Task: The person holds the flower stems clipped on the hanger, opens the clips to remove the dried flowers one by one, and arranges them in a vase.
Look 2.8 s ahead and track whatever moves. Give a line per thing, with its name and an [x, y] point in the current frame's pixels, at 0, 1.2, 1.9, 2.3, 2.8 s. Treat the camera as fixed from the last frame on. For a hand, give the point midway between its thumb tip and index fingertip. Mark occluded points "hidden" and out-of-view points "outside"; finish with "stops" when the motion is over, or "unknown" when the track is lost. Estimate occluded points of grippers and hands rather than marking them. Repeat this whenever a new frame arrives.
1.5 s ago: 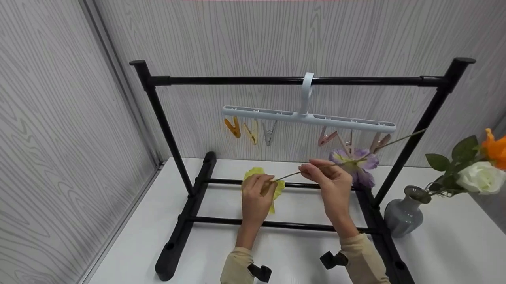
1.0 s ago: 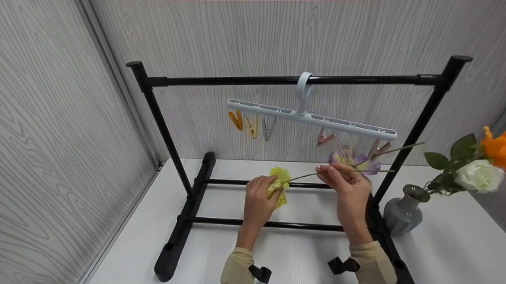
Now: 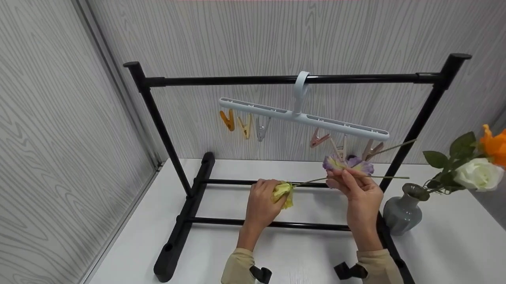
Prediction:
right hand: [340, 167] [311, 181] [318, 179] [323, 177] [324, 176]

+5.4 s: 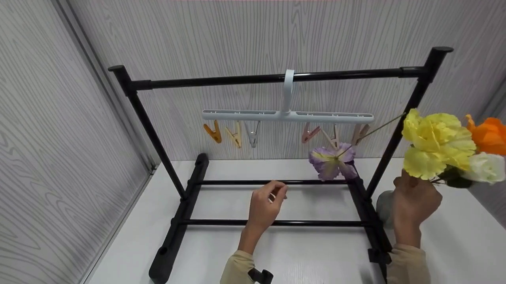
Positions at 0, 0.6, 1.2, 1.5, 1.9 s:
yellow flower with stem: [436, 144] [402, 183] stops
left hand: [284, 185] [280, 185] [278, 185] [276, 185] [271, 184]
right hand: [401, 171] [354, 175] [355, 139] [366, 129] [363, 127]

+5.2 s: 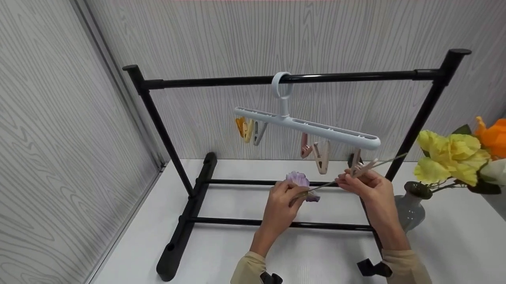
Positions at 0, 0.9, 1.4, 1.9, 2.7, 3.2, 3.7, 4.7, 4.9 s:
purple flower with stem: [304, 188] [307, 198] [308, 203] [310, 204] [310, 205] [307, 201] [300, 196] [296, 194] [304, 192]
left hand: [305, 189] [303, 193] [306, 194] [310, 192] [316, 199] [315, 195] [307, 192] [303, 189] [302, 186]
right hand: [341, 171] [362, 169] stops

